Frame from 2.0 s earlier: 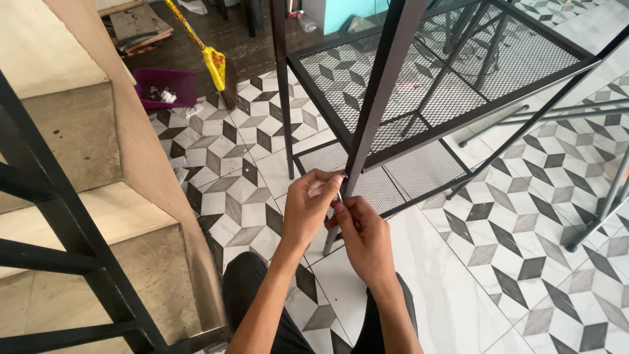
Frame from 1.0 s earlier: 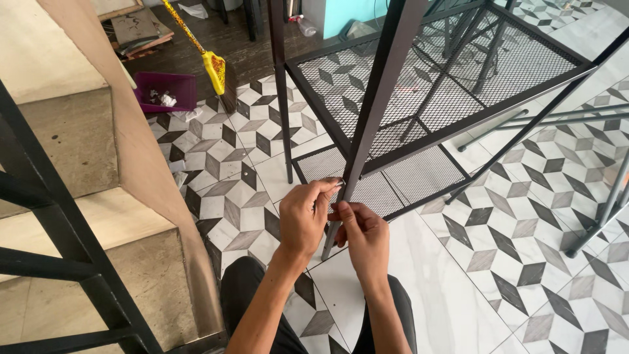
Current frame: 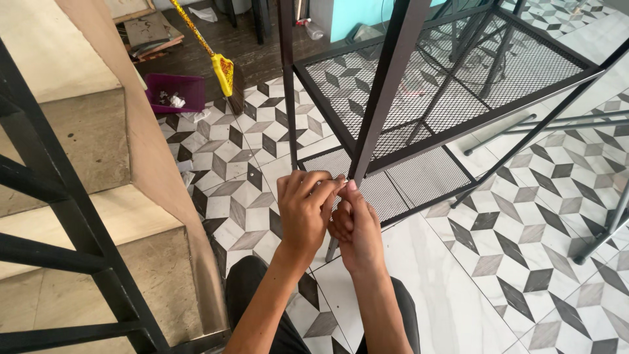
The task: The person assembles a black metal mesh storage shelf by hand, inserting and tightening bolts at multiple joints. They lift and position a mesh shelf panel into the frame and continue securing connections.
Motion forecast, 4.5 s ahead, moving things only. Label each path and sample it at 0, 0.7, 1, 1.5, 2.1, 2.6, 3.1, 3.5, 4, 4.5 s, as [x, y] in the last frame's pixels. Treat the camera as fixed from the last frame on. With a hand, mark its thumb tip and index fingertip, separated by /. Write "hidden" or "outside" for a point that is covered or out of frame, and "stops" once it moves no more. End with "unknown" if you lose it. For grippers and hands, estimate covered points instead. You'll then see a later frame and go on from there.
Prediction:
silver Allen key: [340, 181] [334, 173] [331, 171] [343, 170] [352, 191] [348, 195] stops
left hand: [339, 185]/[340, 182] [323, 182]/[338, 175] [319, 169]/[320, 159] [344, 173]/[341, 171] [351, 201]/[355, 196] [343, 185]/[348, 180] [344, 177]/[350, 171] [340, 177]/[351, 172] [342, 181]/[349, 170] [342, 181]/[350, 179]
right hand: [355, 185]/[346, 208] [349, 173]/[331, 185] [345, 175]/[330, 189] [358, 185]/[339, 198] [367, 197]/[363, 217] [351, 206]/[344, 223] [355, 201]/[344, 217] [355, 199]/[344, 217] [353, 202]/[347, 217] [353, 205]/[344, 222]

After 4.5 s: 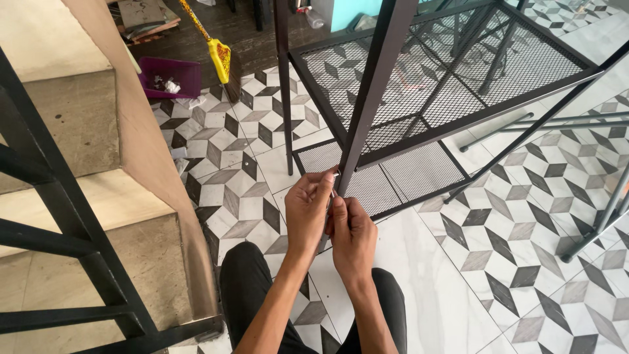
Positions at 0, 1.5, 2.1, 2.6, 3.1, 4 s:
silver Allen key: [333, 187] [340, 179] [343, 178] [340, 173] [330, 167] [328, 159]
left hand: [329, 175]/[337, 173] [334, 176]/[344, 170] [339, 178]/[341, 173] [337, 176]/[334, 172] [331, 167]/[315, 159] [336, 168]/[337, 169]
right hand: [340, 200]/[330, 216] [344, 191]/[331, 203] [341, 187]/[325, 201] [352, 194]/[346, 201] [349, 194]/[343, 201] [352, 195]/[348, 202]

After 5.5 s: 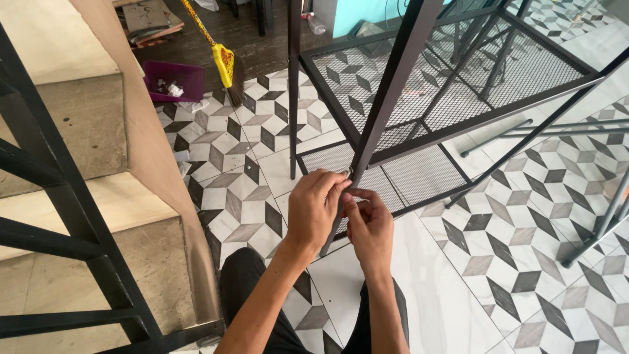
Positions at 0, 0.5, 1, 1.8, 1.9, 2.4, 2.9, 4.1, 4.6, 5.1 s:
silver Allen key: [347, 176] [335, 169] [335, 162] [341, 162] [348, 168] [350, 177] [343, 178] stops
left hand: [345, 181]/[343, 178] [335, 181]/[342, 169] [340, 176]/[335, 155] [340, 175]/[341, 162] [340, 175]/[343, 163] [341, 184]/[350, 170] [347, 185]/[343, 167] [343, 189]/[341, 171] [343, 184]/[341, 176] [345, 189]/[343, 176]
right hand: [350, 198]/[347, 200] [356, 191]/[346, 200] [357, 184]/[344, 189] [371, 181]/[355, 186] [375, 178]/[356, 185] [366, 174]/[348, 193] [351, 199]/[337, 202] [352, 190]/[345, 183] [351, 189]/[342, 187] [354, 200]/[348, 195]

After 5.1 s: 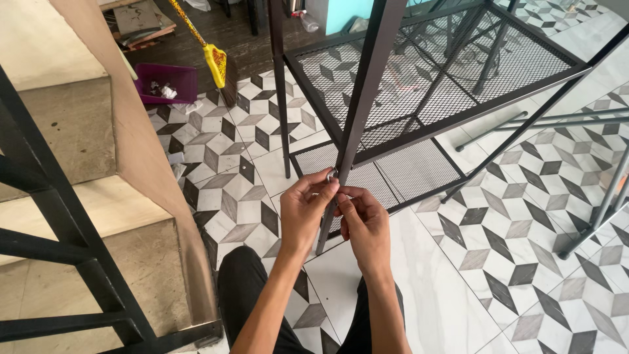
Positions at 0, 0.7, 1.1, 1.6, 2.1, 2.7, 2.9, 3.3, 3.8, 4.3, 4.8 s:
silver Allen key: [330, 177] [331, 171] [329, 160] [326, 155] [335, 171] [330, 182] [333, 175] [347, 167] [324, 174] [324, 172] [319, 174]
left hand: [334, 185]/[333, 171] [318, 172]/[328, 167] [328, 170]/[331, 163] [322, 167]/[319, 152] [332, 173]/[330, 167] [326, 183]/[325, 161] [335, 184]/[335, 171] [340, 175]/[343, 166] [312, 179]/[313, 178] [317, 176]/[320, 177] [296, 175]/[311, 176]
right hand: [344, 196]/[338, 191] [348, 190]/[338, 190] [343, 177]/[334, 180] [341, 174]/[335, 178] [353, 183]/[336, 194] [341, 195]/[328, 206] [338, 193]/[325, 203] [352, 195]/[345, 200] [329, 186]/[318, 179] [336, 174]/[327, 176] [336, 166]/[329, 178]

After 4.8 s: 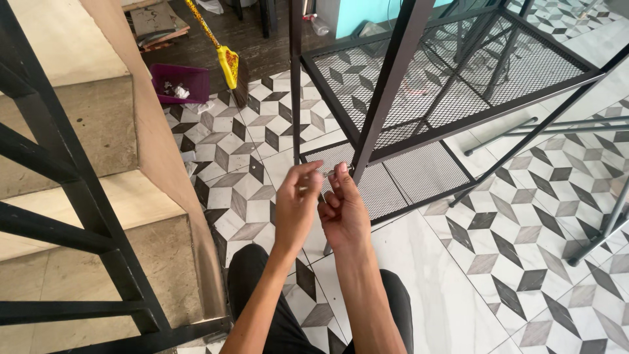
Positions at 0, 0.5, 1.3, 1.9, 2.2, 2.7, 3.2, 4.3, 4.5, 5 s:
silver Allen key: [330, 172] [328, 175] [330, 175] [331, 175] [328, 175] [334, 174] [333, 174] [431, 150] [438, 155] [438, 147]
left hand: [310, 172]/[323, 174] [323, 163]/[319, 192] [326, 182]/[320, 178] [329, 187]/[316, 188] [325, 184]/[315, 184] [321, 186]/[317, 180] [314, 179]/[320, 177] [379, 166]/[373, 157] [381, 160]/[371, 157] [384, 151]/[371, 143]
right hand: [348, 165]/[340, 176] [346, 169]/[336, 179] [343, 168]/[335, 174] [344, 167]/[338, 174] [344, 166]/[337, 172] [348, 168]/[338, 171] [351, 173]/[339, 174] [429, 160]/[415, 165] [422, 145]/[417, 145] [419, 137]/[424, 152]

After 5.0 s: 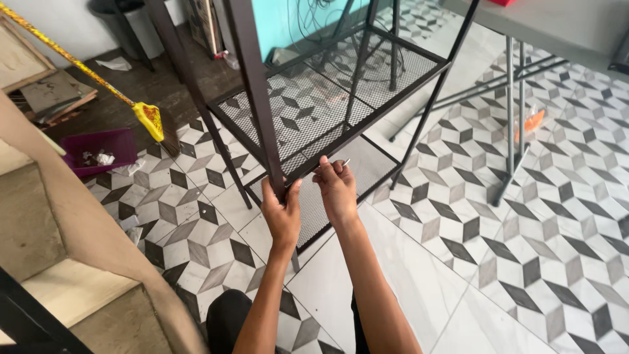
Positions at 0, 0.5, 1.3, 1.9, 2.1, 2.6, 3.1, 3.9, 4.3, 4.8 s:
silver Allen key: [345, 164] [374, 191] hidden hidden outside outside outside hidden hidden hidden
black mesh shelf panel: [621, 54] [621, 54] [621, 54] [621, 54] [621, 54] [621, 54] [621, 54] outside outside outside
left hand: [297, 183]/[284, 178] [298, 181]/[262, 172] outside outside outside outside outside [604, 20]/[582, 37] outside outside
right hand: [326, 160]/[335, 171] [360, 188]/[360, 194] outside outside outside outside outside outside outside outside

